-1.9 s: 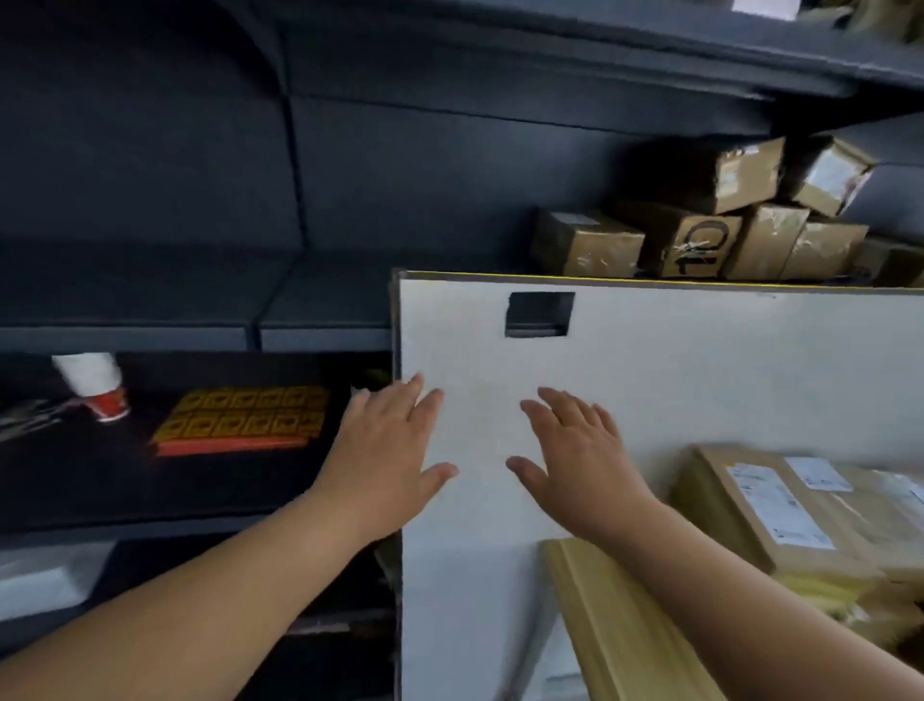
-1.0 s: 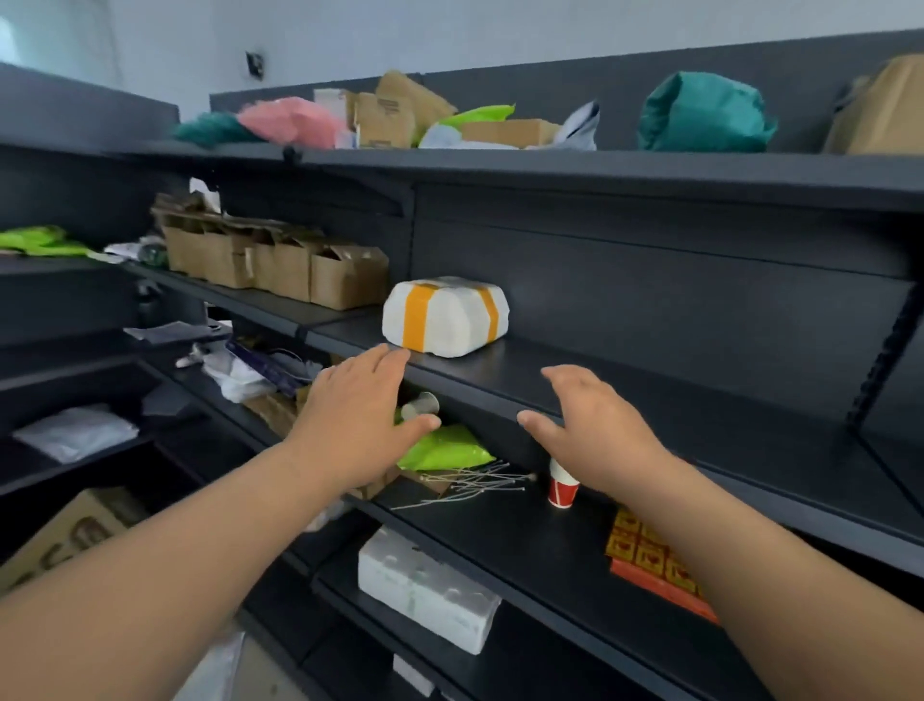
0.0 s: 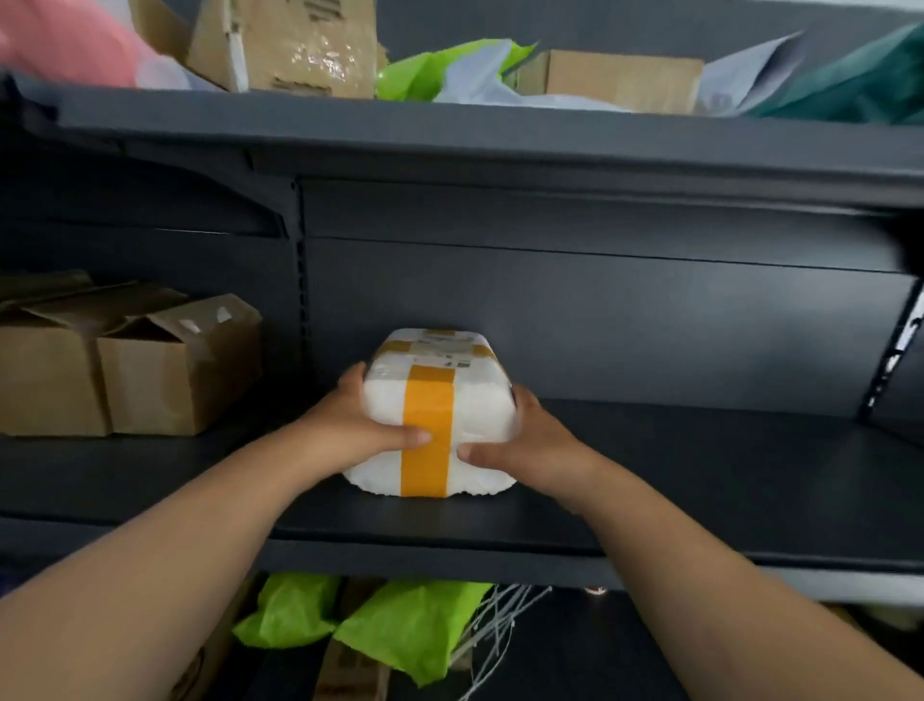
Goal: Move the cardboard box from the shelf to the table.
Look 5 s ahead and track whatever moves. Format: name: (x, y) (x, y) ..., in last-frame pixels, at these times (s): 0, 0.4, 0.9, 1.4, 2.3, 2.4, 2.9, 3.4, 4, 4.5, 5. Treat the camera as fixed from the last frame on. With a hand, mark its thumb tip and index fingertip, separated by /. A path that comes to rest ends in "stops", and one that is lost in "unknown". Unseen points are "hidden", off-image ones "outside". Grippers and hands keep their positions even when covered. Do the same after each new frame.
white foam parcel with orange tape: (433, 413) (564, 402) outside hidden outside outside outside outside outside stops
left hand: (434, 433)/(370, 359) (557, 458)/(510, 349) outside unknown
right hand: (449, 453)/(500, 385) (578, 467)/(642, 390) outside unknown

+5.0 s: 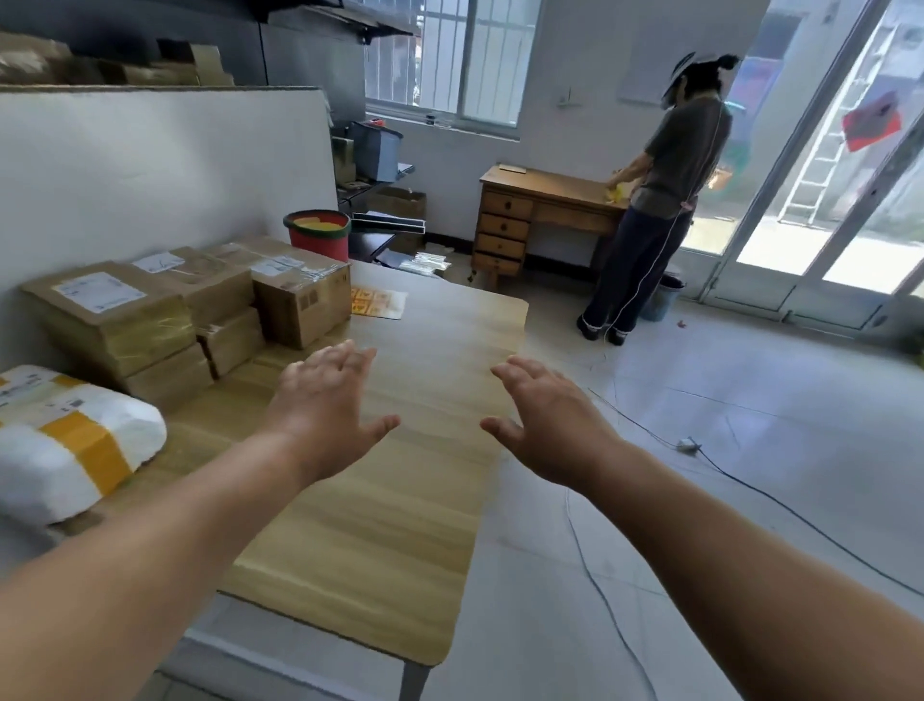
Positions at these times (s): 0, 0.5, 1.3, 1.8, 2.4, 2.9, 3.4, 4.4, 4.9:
large taped cardboard box: (293, 290) (293, 290) (293, 290) (293, 290) (292, 275) (345, 251) (405, 285) (370, 333) (363, 333)
left hand: (402, 404)/(370, 333) (478, 361)/(441, 312) (369, 273)/(320, 256) (337, 262)/(290, 257) (320, 279)/(290, 286) (383, 253)/(344, 266) (448, 298)/(396, 310) (453, 336)/(430, 347) (388, 343)/(337, 308)
right hand: (481, 416)/(493, 356) (551, 367)/(548, 325) (415, 274)/(410, 253) (359, 254)/(351, 239) (337, 274)/(331, 263) (391, 259)/(384, 246) (460, 293)/(448, 275) (414, 308)/(403, 295) (419, 335)/(388, 299)

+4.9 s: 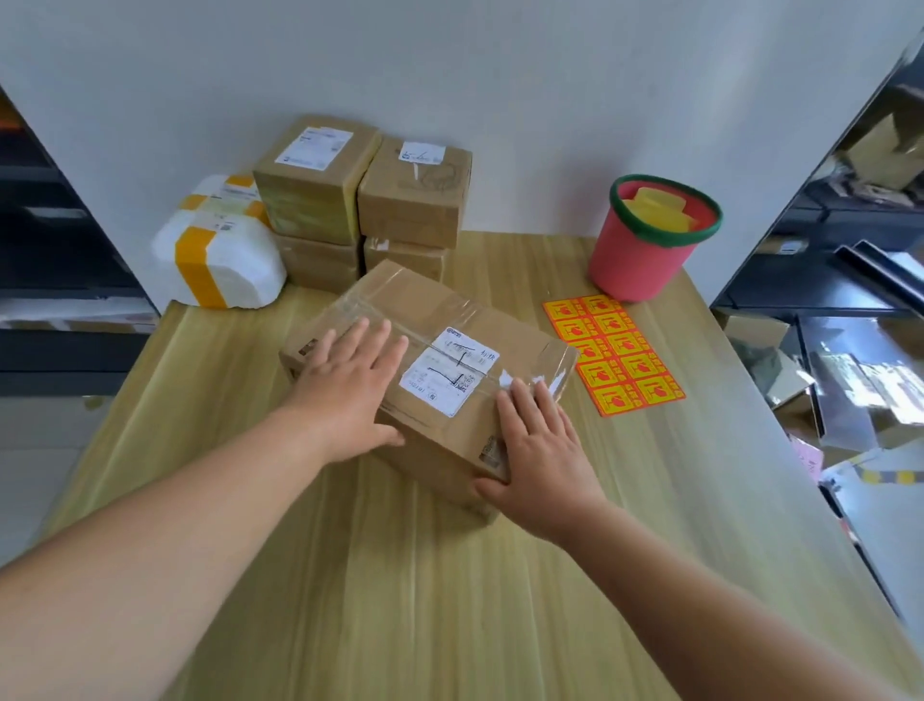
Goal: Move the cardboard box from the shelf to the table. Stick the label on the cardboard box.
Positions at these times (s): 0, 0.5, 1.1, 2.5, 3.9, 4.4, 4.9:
sheet of red and yellow fragile stickers: (614, 353) (614, 353) (614, 353) (653, 316) (433, 299) (395, 275) (387, 260)
left hand: (412, 430)/(401, 322) (450, 435)/(419, 343) (647, 376)/(640, 314) (644, 391)/(619, 376) (438, 352)/(435, 345) (437, 332)/(433, 321) (435, 331)/(430, 317)
right hand: (468, 473)/(503, 377) (548, 432)/(529, 350) (659, 372)/(678, 363) (717, 375)/(719, 363) (483, 344)/(522, 315) (432, 340)/(436, 319) (443, 332)/(431, 318)

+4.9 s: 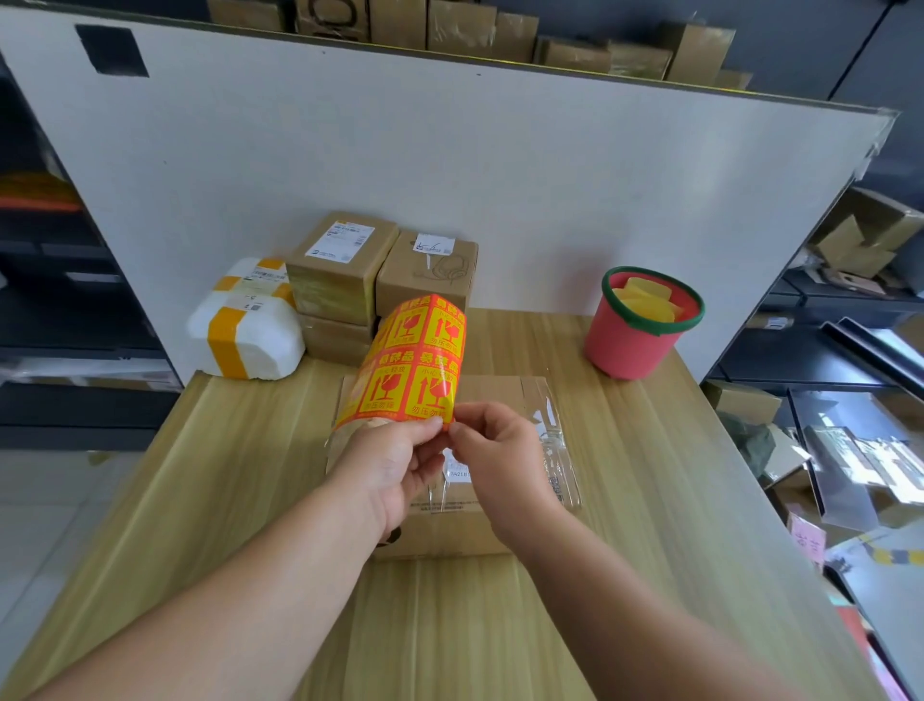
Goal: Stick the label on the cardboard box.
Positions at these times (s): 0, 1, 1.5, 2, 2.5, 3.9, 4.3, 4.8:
sheet of red and yellow fragile stickers: (406, 364) (441, 371) (443, 367) (315, 342) (198, 410) (205, 498) stops
single red and yellow fragile sticker: hidden (505, 406) (553, 390) (478, 361) (315, 384) (365, 388) (441, 411) (528, 415)
left hand: (444, 425)/(440, 410) (442, 412)/(432, 396) (446, 403)/(435, 388) (290, 374)/(281, 356) (189, 447)/(180, 430) (358, 392)/(352, 394) (425, 401)/(421, 405) (510, 401)/(509, 408)
right hand: (452, 427)/(442, 415) (532, 414)/(535, 396) (589, 407)/(592, 387) (498, 367)/(495, 353) (339, 382)/(329, 370) (373, 416)/(371, 418) (456, 415)/(454, 413) (544, 413)/(543, 405)

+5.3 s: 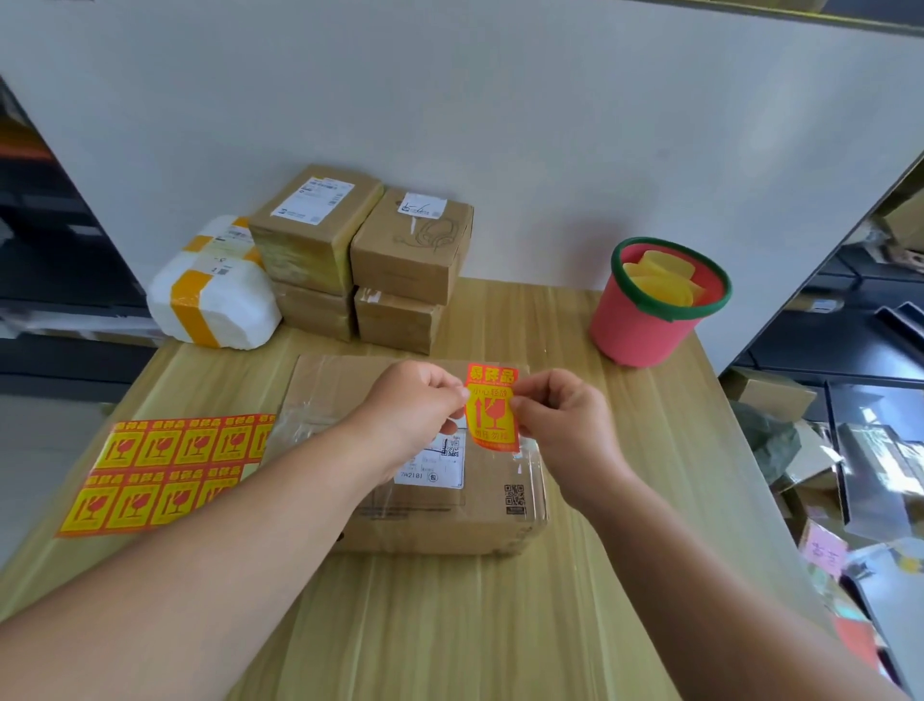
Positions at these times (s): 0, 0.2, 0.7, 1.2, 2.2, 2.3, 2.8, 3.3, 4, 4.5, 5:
single red and yellow fragile sticker: (492, 408) (495, 406) (503, 430) (495, 431) (494, 434) stops
left hand: (463, 387)/(468, 398) (456, 390)/(465, 393) (448, 426)/(451, 407) (450, 430)/(453, 415) (472, 409)/(473, 392) (484, 405)/(484, 383) (486, 431)/(489, 386) (485, 458)/(490, 418) (476, 522)/(494, 452) (457, 522)/(474, 448) (383, 433)/(335, 380)
right hand: (514, 406)/(512, 397) (517, 406)/(516, 396) (524, 426)/(520, 419) (517, 424)/(508, 417) (516, 420)/(515, 406) (513, 417)/(507, 399) (505, 429)/(498, 392) (503, 468)/(492, 434) (507, 518)/(507, 479) (503, 518)/(514, 472) (496, 526)/(542, 426)

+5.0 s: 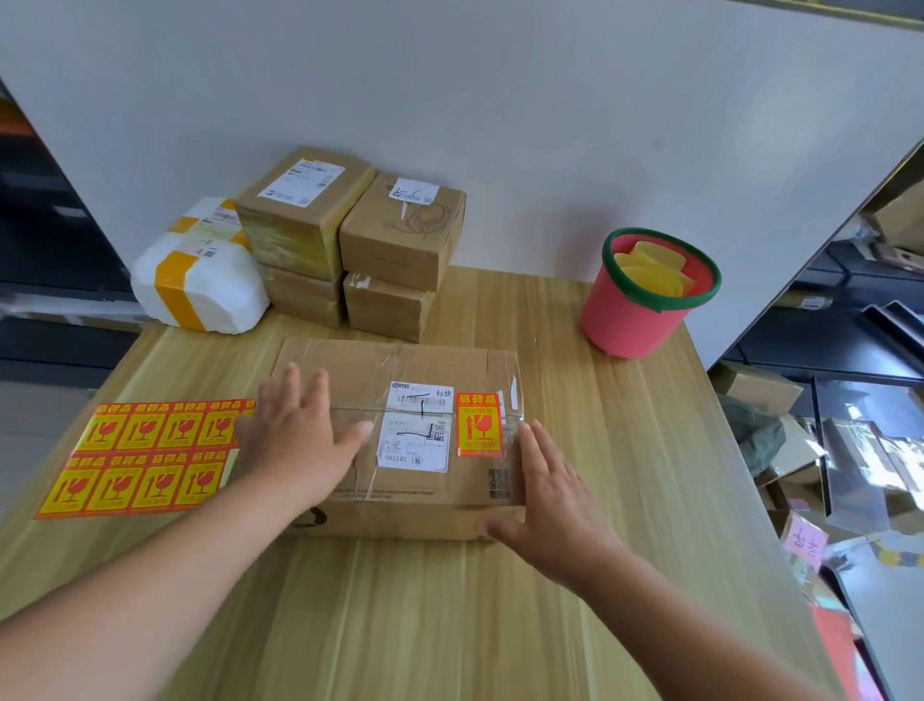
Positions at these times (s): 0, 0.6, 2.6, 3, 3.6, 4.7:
large taped cardboard box: (393, 437) (506, 414) (534, 337) (549, 316) (545, 287) (547, 277)
red bucket with green rim: (648, 292) (648, 292) (662, 269) (674, 268) (685, 272) (685, 272)
left hand: (368, 416)/(320, 362) (466, 506)/(456, 389) (544, 377)/(526, 328) (560, 351)/(553, 291) (556, 313)/(548, 261) (512, 314)/(510, 260)
right hand: (480, 510)/(528, 411) (605, 477)/(639, 420) (679, 276)/(671, 292) (695, 286)/(694, 290) (660, 286)/(687, 266) (571, 318)/(586, 281)

